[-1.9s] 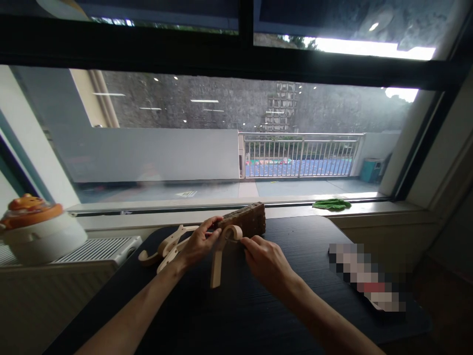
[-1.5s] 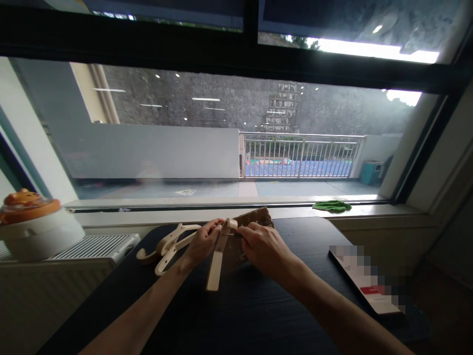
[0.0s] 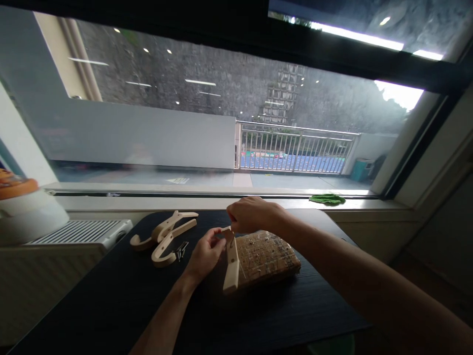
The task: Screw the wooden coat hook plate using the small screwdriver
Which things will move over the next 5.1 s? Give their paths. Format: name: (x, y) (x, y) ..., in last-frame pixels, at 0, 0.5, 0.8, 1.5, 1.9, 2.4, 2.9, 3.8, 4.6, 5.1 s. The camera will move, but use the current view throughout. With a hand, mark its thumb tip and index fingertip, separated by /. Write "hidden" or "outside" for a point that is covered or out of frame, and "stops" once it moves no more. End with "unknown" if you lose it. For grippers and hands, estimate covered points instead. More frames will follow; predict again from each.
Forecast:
left hand: (228, 241)/(227, 233) (230, 247)/(233, 244) (231, 248)/(236, 244) (232, 247)/(239, 243) (233, 248)/(239, 242) (239, 252)/(239, 241) (243, 247)/(238, 244) (239, 247)/(241, 242) stops
right hand: (236, 234)/(236, 224) (230, 235)/(225, 227) (232, 235)/(230, 225) (232, 231)/(233, 227) (232, 227)/(233, 224) (230, 226)/(233, 222) (230, 225)/(234, 222) (228, 222)/(233, 216) (233, 215)/(234, 217) (232, 215)/(234, 216)

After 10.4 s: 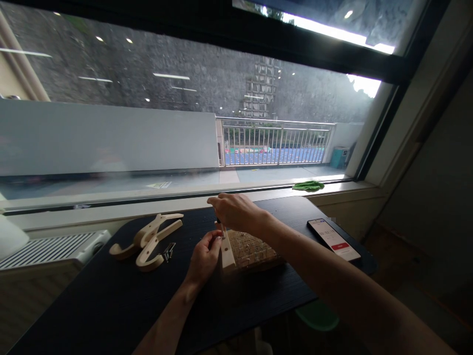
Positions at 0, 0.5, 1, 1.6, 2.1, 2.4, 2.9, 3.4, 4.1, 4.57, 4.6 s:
right hand: (217, 208)/(212, 206) (215, 207)/(216, 210) (217, 210)/(212, 208) (217, 209)/(213, 206) (220, 210)/(220, 211) (216, 209)/(206, 206) (217, 208)/(214, 208) (214, 206)/(221, 210) (217, 206)/(220, 206) (213, 209)/(216, 209) (213, 208)/(215, 208)

